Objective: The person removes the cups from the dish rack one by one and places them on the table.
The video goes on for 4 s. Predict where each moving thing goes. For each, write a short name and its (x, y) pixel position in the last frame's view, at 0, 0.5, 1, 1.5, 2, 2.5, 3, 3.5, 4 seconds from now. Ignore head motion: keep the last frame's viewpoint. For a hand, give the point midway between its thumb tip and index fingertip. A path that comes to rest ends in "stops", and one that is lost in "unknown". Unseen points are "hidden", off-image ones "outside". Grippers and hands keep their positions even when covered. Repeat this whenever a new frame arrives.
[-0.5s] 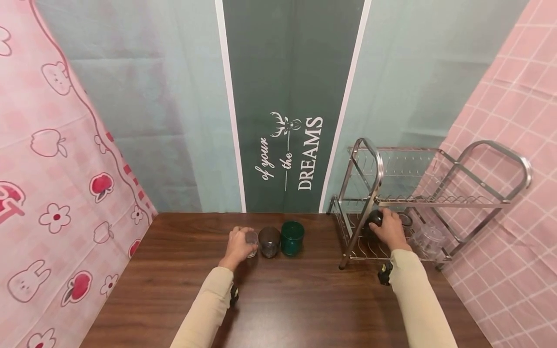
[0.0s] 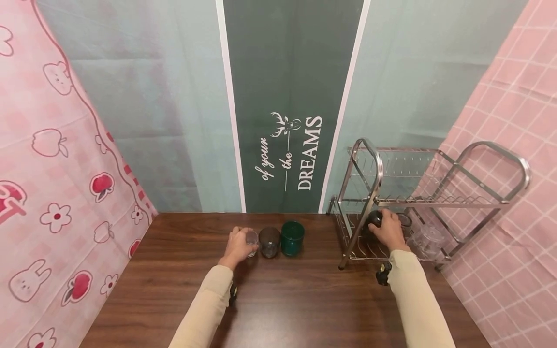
tall black cup: (372, 222) (374, 220) (374, 224) (378, 230) (383, 234) (382, 240) (380, 247) (374, 255) (367, 258)
left hand: (259, 241) (259, 238) (260, 239) (263, 243) (272, 245) (282, 249) (296, 252) (309, 253) (320, 255)
right hand: (385, 218) (385, 216) (386, 220) (390, 226) (394, 231) (393, 236) (390, 242) (385, 246) (378, 246)

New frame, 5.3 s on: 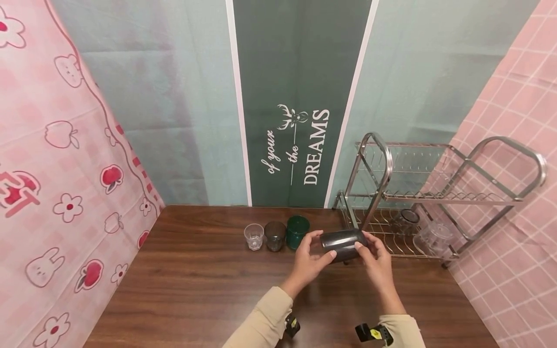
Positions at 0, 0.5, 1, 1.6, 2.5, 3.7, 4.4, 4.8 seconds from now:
tall black cup: (343, 245) (337, 244) (329, 249) (317, 253) (308, 252) stops
left hand: (335, 245) (330, 245) (325, 247) (321, 249) stops
right hand: (369, 243) (367, 240) (361, 245) (366, 252) (388, 238) (413, 220) stops

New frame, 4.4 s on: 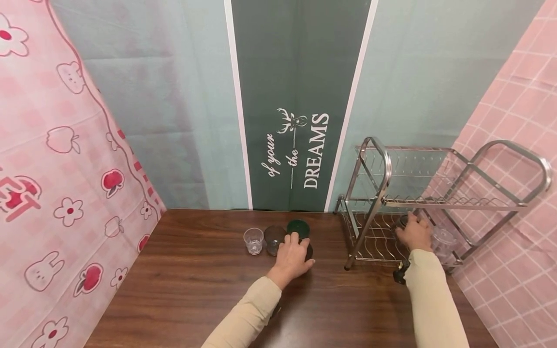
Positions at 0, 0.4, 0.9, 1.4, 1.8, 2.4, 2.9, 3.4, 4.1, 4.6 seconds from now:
tall black cup: (307, 253) (308, 254) (307, 252) (305, 251) (301, 253) (294, 257) stops
tall smoky gray glass: (404, 223) (402, 225) (399, 227) (398, 236) (396, 239) (389, 245) (379, 253) (370, 259) (351, 258) (343, 259)
left hand: (317, 251) (318, 252) (317, 251) (320, 260) (327, 261) (336, 260) (342, 258) (348, 261) stops
right hand: (415, 223) (412, 226) (409, 226) (407, 235) (406, 236) (400, 243) (391, 250) (387, 252) (374, 253) (373, 255)

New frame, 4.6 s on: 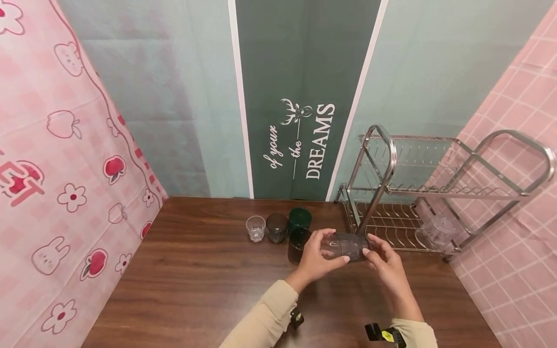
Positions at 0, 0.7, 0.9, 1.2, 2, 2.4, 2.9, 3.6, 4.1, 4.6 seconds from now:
tall smoky gray glass: (346, 247) (333, 251) (327, 250) (316, 248) (291, 247) (281, 245) (277, 243) (276, 246) (278, 248) (280, 250)
left hand: (349, 247) (338, 250) (335, 248) (327, 245) (301, 243) (292, 241) (284, 239) (284, 241) (286, 243) (288, 244)
right hand: (374, 244) (371, 250) (375, 248) (391, 244) (429, 233) (442, 231) (447, 230) (443, 230) (441, 231) (442, 227)

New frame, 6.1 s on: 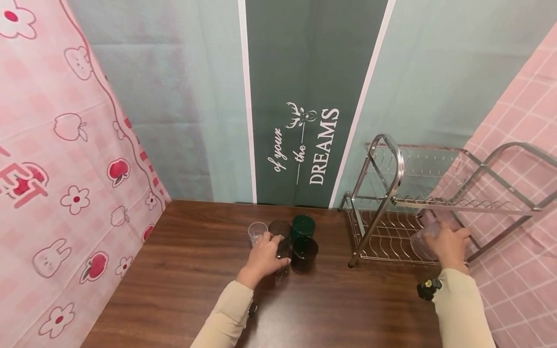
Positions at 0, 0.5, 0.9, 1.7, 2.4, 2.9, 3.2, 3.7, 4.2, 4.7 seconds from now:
large clear glass: (429, 241) (424, 244) (420, 245) (410, 250) (398, 257) (386, 260) (379, 261) (371, 259) (363, 256) (357, 257)
left hand: (292, 251) (300, 254) (307, 253) (325, 255) (336, 258) (345, 263) (348, 264) (355, 265) (355, 258) (355, 259)
right hand: (443, 228) (437, 232) (434, 232) (422, 239) (409, 246) (398, 250) (393, 250) (389, 249) (387, 247) (382, 247)

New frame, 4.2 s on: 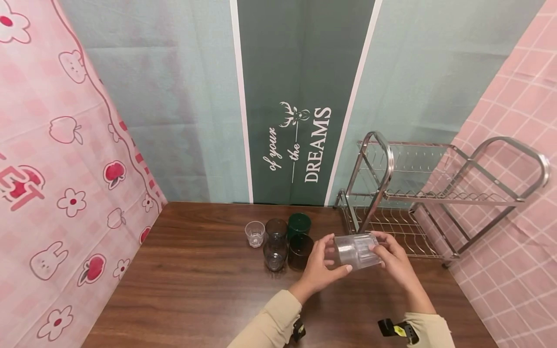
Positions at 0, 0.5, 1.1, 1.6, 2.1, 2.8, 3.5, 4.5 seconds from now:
large clear glass: (357, 250) (352, 252) (340, 251) (326, 252) (311, 256) (285, 259) (264, 258) (250, 252)
left hand: (349, 253) (349, 253) (340, 252) (329, 249) (319, 253) (296, 258) (274, 257) (257, 248)
right hand: (380, 241) (375, 241) (375, 246) (356, 253) (338, 258) (318, 263) (306, 263) (292, 257)

